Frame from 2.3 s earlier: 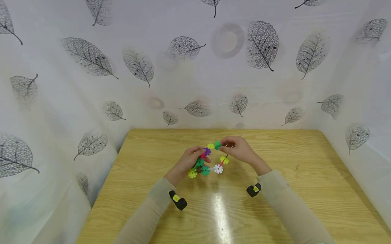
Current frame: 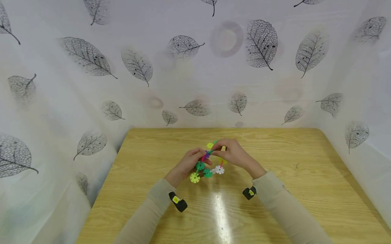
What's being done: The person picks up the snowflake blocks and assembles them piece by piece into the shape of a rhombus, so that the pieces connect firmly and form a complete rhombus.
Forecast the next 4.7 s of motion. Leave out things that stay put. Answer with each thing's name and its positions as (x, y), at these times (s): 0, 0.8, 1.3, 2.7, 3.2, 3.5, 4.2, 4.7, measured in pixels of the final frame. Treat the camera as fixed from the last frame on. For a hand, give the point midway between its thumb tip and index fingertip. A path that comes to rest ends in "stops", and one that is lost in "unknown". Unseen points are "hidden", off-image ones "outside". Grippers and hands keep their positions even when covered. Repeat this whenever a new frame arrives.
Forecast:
yellow snowflake block: (224, 148) (224, 148) (224, 148) (224, 144) (224, 145) (225, 146) (218, 143) (213, 147)
right hand: (211, 154) (209, 152) (219, 141) (225, 143) (225, 146) (226, 145) (219, 142) (216, 145)

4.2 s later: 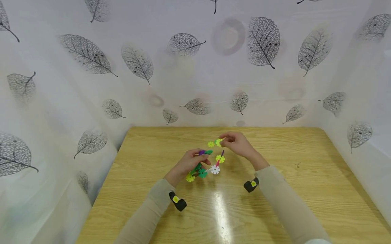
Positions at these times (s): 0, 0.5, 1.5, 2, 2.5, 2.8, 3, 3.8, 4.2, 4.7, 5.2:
yellow snowflake block: (219, 142) (214, 146) (212, 149) (212, 149) (208, 149) (209, 149) (209, 149) (208, 148) (209, 149) (211, 150) (213, 152)
right hand: (220, 141) (216, 144) (213, 146) (213, 144) (220, 141) (221, 143) (221, 144) (223, 145) (222, 143) stops

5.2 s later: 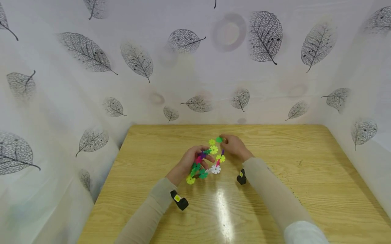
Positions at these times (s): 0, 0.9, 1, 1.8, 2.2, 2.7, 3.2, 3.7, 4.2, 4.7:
light green snowflake block: (219, 140) (220, 143) (221, 143) (220, 140) (217, 140) (216, 141) (214, 141) (214, 142) (209, 145) (209, 145)
right hand: (220, 140) (221, 143) (222, 144) (221, 139) (219, 140) (217, 141) (216, 141) (214, 142) (211, 144) (210, 144)

